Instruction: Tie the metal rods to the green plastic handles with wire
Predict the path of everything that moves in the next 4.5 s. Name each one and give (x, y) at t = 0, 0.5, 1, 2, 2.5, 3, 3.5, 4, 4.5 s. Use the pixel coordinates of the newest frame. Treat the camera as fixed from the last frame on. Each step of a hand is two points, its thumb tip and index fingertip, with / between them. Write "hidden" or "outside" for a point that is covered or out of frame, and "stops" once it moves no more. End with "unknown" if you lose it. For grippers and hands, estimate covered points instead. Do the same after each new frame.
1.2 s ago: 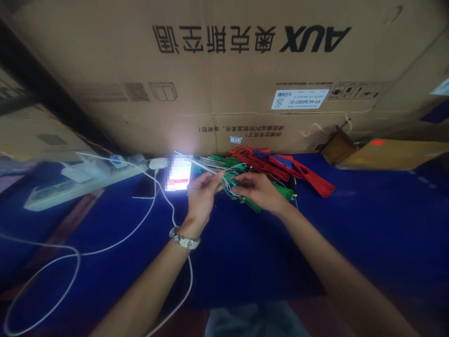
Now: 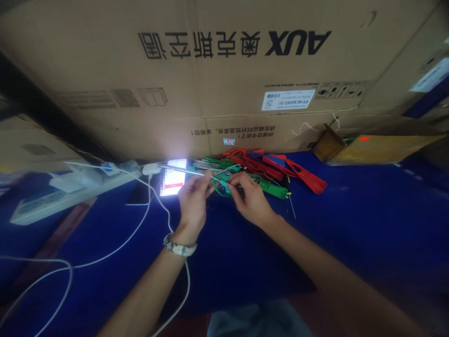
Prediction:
bunch of thin metal rods with green plastic ends: (192, 172) (199, 160) (210, 158) (220, 154) (219, 154) (219, 155) (214, 155) (211, 157) (210, 156)
left hand: (213, 173)/(210, 180) (232, 189)/(220, 166) (226, 185)/(225, 181) (223, 178)/(216, 174) (228, 179)/(221, 177) (228, 180)/(222, 176) (227, 181)/(228, 178) (230, 179)/(226, 179) (226, 177)/(225, 180)
right hand: (231, 187)/(231, 189) (232, 184)/(235, 189) (235, 182)/(236, 188) (236, 177)/(239, 183) (235, 178)/(238, 184) (235, 179)/(238, 185) (235, 180)/(236, 184) (234, 181)/(235, 187) (232, 183)/(235, 188)

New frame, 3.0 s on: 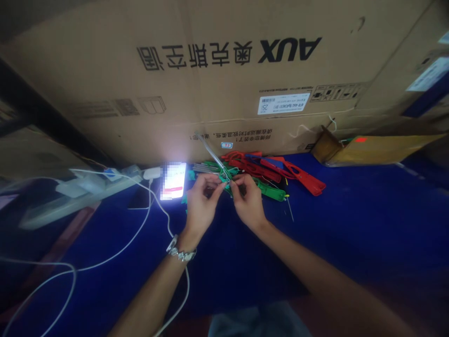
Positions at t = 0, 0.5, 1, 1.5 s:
bunch of thin metal rods with green plastic ends: (216, 159) (211, 160) (208, 161) (207, 160)

